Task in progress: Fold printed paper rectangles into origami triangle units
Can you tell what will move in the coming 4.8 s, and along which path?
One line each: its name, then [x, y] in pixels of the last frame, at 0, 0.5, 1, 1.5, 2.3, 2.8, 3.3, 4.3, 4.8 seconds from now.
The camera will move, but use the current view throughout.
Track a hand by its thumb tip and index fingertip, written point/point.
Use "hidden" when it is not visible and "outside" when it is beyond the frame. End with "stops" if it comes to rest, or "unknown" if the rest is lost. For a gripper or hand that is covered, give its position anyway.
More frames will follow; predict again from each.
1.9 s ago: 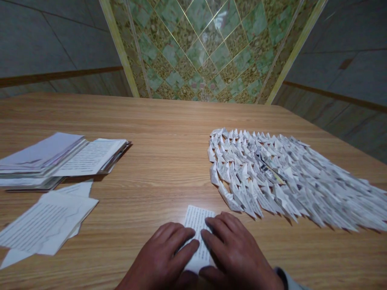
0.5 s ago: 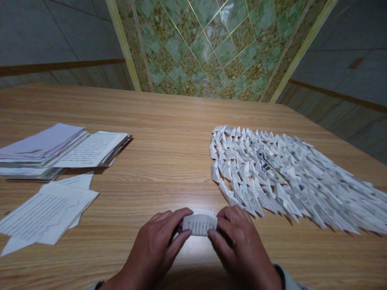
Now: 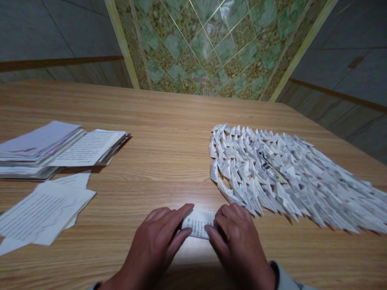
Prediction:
left hand: [190, 228]/[191, 207] [186, 233]/[197, 226] [184, 265]/[202, 229] [186, 262]/[206, 232] [176, 266]/[190, 234] [196, 226]/[212, 210] [197, 228]/[203, 239] [195, 230]/[191, 233] [195, 228]/[189, 229]
right hand: [210, 225]/[215, 233] [212, 222]/[213, 230] [209, 228]/[215, 235] [212, 227]/[211, 229] [211, 230]/[208, 226] [219, 222]/[215, 224] [222, 228]/[206, 224] [208, 233]/[211, 239] [208, 231]/[212, 235]

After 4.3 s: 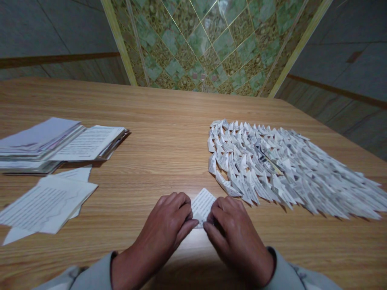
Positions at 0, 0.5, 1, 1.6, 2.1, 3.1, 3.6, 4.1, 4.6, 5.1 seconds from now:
left hand: [194, 219]/[190, 222] [194, 218]/[189, 219] [196, 216]/[195, 217] [198, 220]/[195, 222] [197, 221]/[196, 222] [192, 217]/[196, 218] [190, 241]/[199, 228] [186, 263]/[197, 227] [189, 267]/[202, 232] [191, 265]/[200, 230]
right hand: [207, 222]/[210, 226] [207, 220]/[210, 223] [208, 221]/[209, 220] [201, 224]/[205, 226] [200, 220]/[206, 227] [203, 228]/[200, 225] [204, 228]/[206, 229] [207, 216]/[212, 219] [206, 213]/[212, 218] [208, 213]/[206, 220]

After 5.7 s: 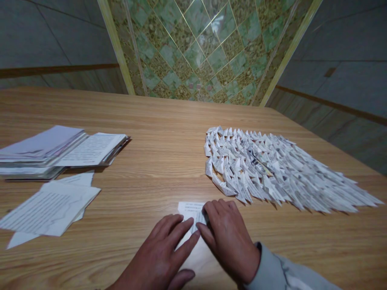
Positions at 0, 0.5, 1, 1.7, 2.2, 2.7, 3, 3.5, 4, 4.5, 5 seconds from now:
left hand: [188, 259]/[202, 231] [189, 214]/[189, 215] [191, 213]/[189, 215] [191, 214]/[189, 215] [184, 238]/[197, 229] [180, 276]/[199, 243] [178, 270]/[199, 238] [175, 268]/[197, 239] [193, 260]/[203, 241] [193, 251]/[203, 245] [194, 251]/[202, 246]
right hand: [201, 223]/[204, 220] [202, 225]/[202, 219] [200, 228]/[201, 221] [197, 231]/[196, 219] [196, 229]/[199, 221] [197, 229]/[198, 222] [199, 226]/[199, 219] [217, 213]/[212, 213] [208, 217]/[203, 212] [209, 218]/[207, 215] [210, 218]/[208, 216]

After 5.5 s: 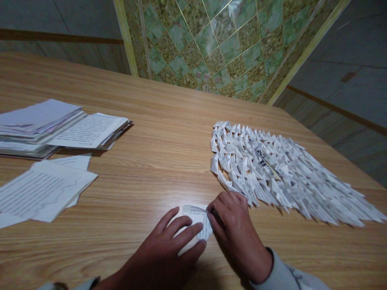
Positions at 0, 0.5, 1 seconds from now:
right hand: [211, 212]/[209, 217] [204, 219]/[210, 227] [206, 225]/[209, 231]

